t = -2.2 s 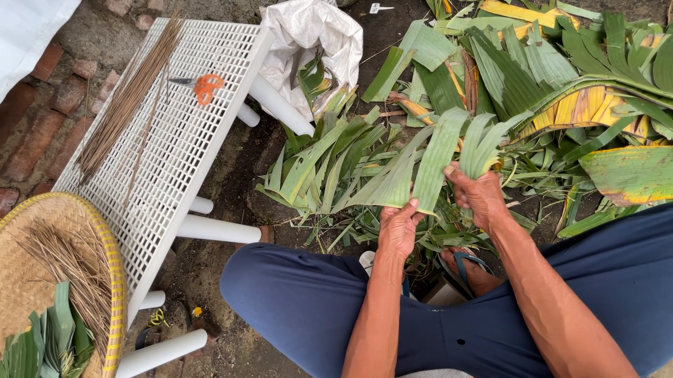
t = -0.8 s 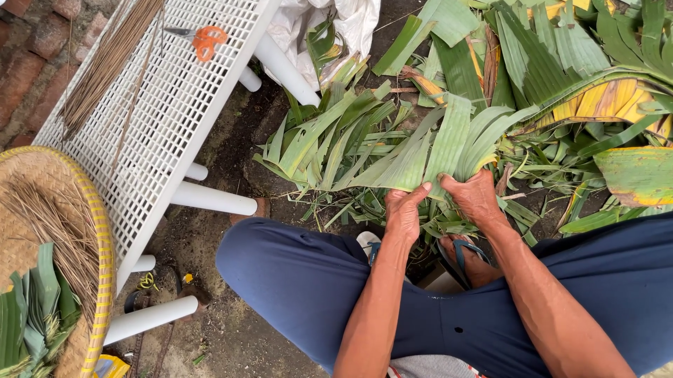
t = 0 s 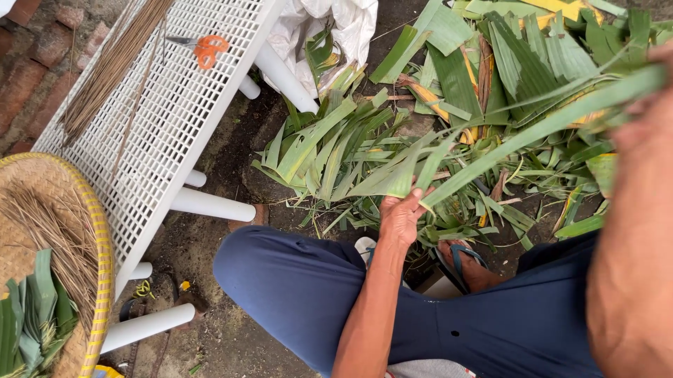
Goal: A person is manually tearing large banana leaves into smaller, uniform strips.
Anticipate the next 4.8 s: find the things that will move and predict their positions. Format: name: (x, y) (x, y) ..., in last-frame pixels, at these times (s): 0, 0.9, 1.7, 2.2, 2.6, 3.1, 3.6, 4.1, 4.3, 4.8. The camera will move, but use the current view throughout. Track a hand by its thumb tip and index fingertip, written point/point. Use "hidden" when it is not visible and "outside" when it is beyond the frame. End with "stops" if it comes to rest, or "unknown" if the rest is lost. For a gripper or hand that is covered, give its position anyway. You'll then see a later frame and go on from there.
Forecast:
long split banana leaf: (373, 174) (362, 169) (360, 169) (357, 169) (352, 169) (356, 163) (353, 167) (344, 166) (349, 170) (353, 170)
bundle of banana leaf strips: (626, 92) (472, 165) (472, 154) (514, 120) (644, 150) (481, 159) (465, 149) (472, 156) (538, 138) (467, 162)
left hand: (420, 194)/(414, 178) (418, 185)/(407, 176) (426, 188)/(411, 179) (425, 191)/(414, 178) (420, 185)/(407, 180) (428, 187)/(421, 179) (400, 190)/(405, 184) (400, 184)/(408, 179) (383, 196)/(395, 194) (406, 189)/(410, 180)
right hand: (652, 80)/(650, 76) (442, 187)/(447, 188) (444, 180)/(450, 189) (517, 120)/(515, 123) (667, 129)/(654, 126) (449, 177)/(458, 183) (437, 179)/(448, 184) (447, 167)/(457, 172) (504, 139)/(513, 145) (460, 174)/(455, 170)

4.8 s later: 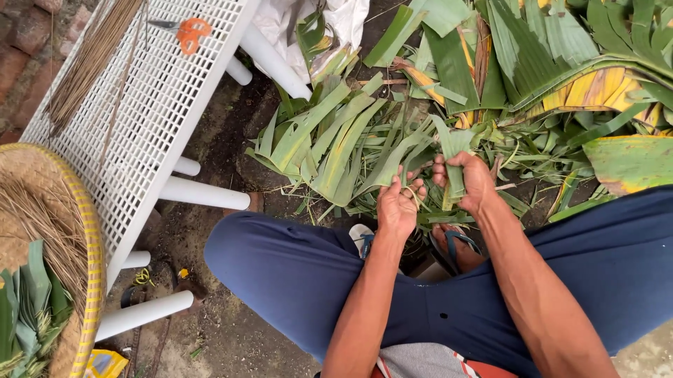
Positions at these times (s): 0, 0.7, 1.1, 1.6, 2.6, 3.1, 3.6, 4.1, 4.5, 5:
long split banana leaf: (342, 158) (339, 158) (334, 160) (342, 156) (368, 149) (362, 147) (354, 150) (350, 148) (355, 148) (359, 152)
bundle of banana leaf strips: (455, 149) (464, 142) (519, 131) (468, 133) (501, 139) (500, 126) (505, 128) (590, 123) (460, 133) (461, 135)
left hand: (395, 177)/(399, 168) (394, 173)/(412, 167) (390, 179)/(408, 176) (418, 175)/(421, 178) (412, 168)/(413, 165) (412, 168)/(410, 162) (390, 162)/(404, 158) (392, 168)/(402, 157) (405, 165)/(407, 162) (421, 175)/(412, 167)
right hand: (448, 162)/(443, 158) (428, 161)/(435, 166) (489, 134)/(490, 139) (449, 165)/(451, 168) (473, 152)/(460, 169) (450, 156)/(460, 156) (468, 171)/(475, 162) (542, 140)/(544, 140) (438, 169)/(445, 171) (439, 171)/(449, 173)

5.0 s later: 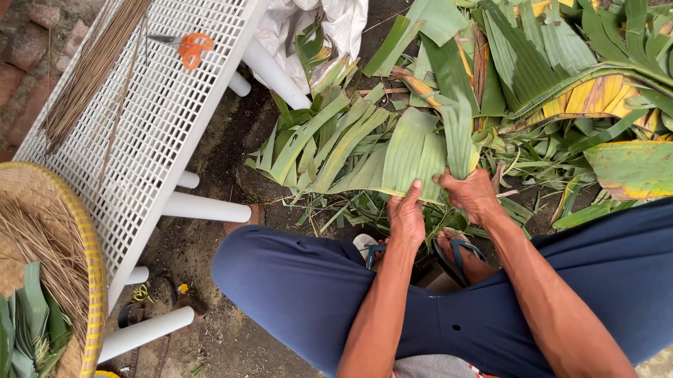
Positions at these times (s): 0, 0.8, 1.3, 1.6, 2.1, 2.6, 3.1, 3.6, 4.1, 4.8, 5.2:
bundle of banana leaf strips: (460, 142) (463, 142) (513, 96) (504, 116) (490, 143) (523, 137) (478, 152) (467, 148) (478, 150) stops
left hand: (420, 182)/(411, 174) (424, 181)/(412, 171) (422, 182)/(416, 172) (404, 180)/(405, 174) (410, 181)/(410, 176) (408, 182)/(410, 176) (410, 184)/(409, 179) (419, 181)/(419, 181) (412, 174)/(425, 180) (411, 176)/(422, 177) (408, 180)/(423, 178)
right hand: (439, 178)/(448, 180) (440, 181)/(446, 183) (480, 112)/(487, 122) unknown

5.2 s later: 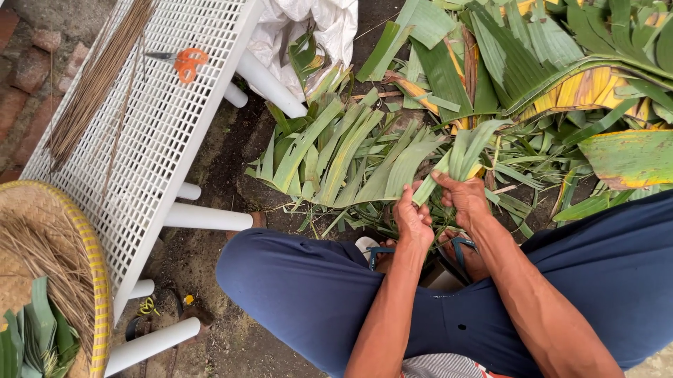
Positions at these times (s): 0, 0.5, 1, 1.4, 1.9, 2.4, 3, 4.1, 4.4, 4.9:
long split banana leaf: (347, 163) (343, 163) (346, 166) (348, 164) (357, 159) (361, 155) (357, 158) (348, 161) (358, 163) (364, 157)
bundle of banana leaf strips: (468, 152) (546, 126) (467, 155) (456, 167) (480, 154) (475, 147) (469, 149) (598, 72) (659, 138) (482, 156)
left hand: (403, 185)/(418, 182) (406, 186)/(418, 181) (416, 185)/(428, 177) (404, 182)/(412, 187) (406, 178)/(400, 171) (415, 182)/(406, 173) (417, 183)/(410, 175) (419, 189)/(416, 174) (410, 182)/(402, 175) (422, 176)/(416, 171)
right hand: (434, 174)/(442, 177) (518, 125)/(519, 130) (447, 179)/(448, 181) (440, 198)/(444, 195) (448, 170)/(455, 173) (439, 177)/(445, 169) (442, 180)/(444, 170) (588, 83)/(606, 82) (646, 142)/(662, 124) (455, 174)/(459, 174)

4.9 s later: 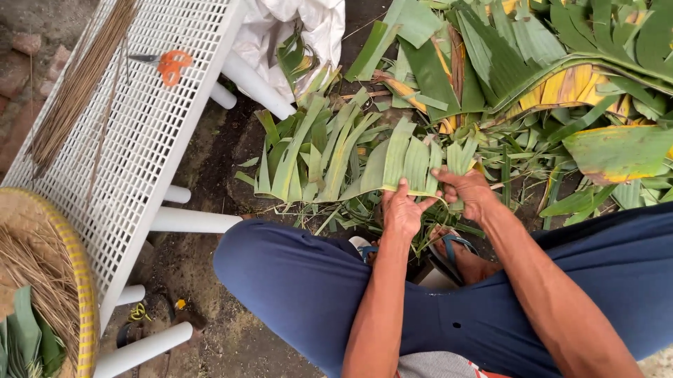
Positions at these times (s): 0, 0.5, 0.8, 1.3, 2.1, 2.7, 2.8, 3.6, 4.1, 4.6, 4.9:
bundle of banana leaf strips: (462, 155) (451, 157) (523, 136) (461, 155) (468, 148) (467, 145) (466, 145) (581, 64) (478, 136) (454, 148) (526, 129)
left hand: (405, 177)/(398, 172) (385, 174)/(395, 176) (392, 185)/(399, 189) (404, 180)/(405, 181) (416, 178)/(419, 180) (418, 180)/(421, 178) (418, 180)/(422, 178) (400, 183)/(405, 177) (396, 180)/(399, 179) (399, 180)/(401, 185) (393, 181)/(402, 190)
right hand: (436, 174)/(441, 174) (422, 176)/(429, 180) (497, 132)/(499, 138) (446, 177)/(438, 170) (433, 175)/(441, 170) (434, 176)/(440, 173) (433, 176)/(439, 171) (624, 30)/(604, 30) (453, 152)/(451, 157) (427, 168)/(432, 171) (500, 128)/(502, 138)

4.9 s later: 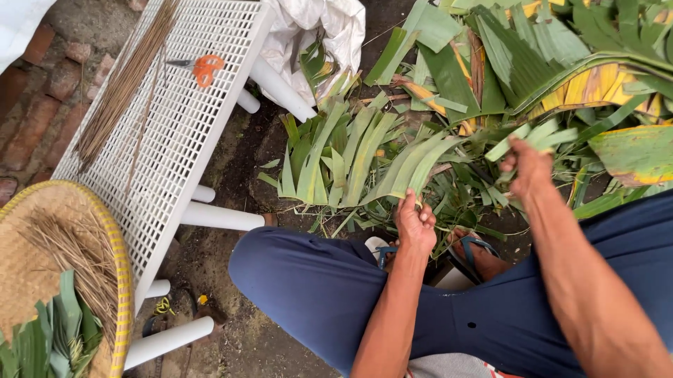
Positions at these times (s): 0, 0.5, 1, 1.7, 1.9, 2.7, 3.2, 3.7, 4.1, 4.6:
bundle of banana leaf strips: (542, 136) (465, 156) (461, 155) (467, 155) (477, 153) (539, 140) (471, 159) (534, 154) (481, 161) (467, 160)
left hand: (405, 186)/(414, 196) (413, 188)/(416, 190) (418, 186)/(421, 190) (422, 187)/(420, 193) (423, 185)/(423, 190) (409, 185)/(414, 187) (410, 190)/(430, 207) (422, 199)/(428, 197) (436, 194)/(432, 198) (445, 196)/(437, 200)
right hand: (515, 136)/(516, 145) (445, 178)/(452, 179) (431, 185)/(436, 182) (432, 184)/(438, 177) (439, 183)/(442, 179) (491, 157)/(496, 166) (441, 178)/(450, 190) (492, 152)/(500, 162) (470, 188)/(471, 178) (441, 191)/(447, 189)

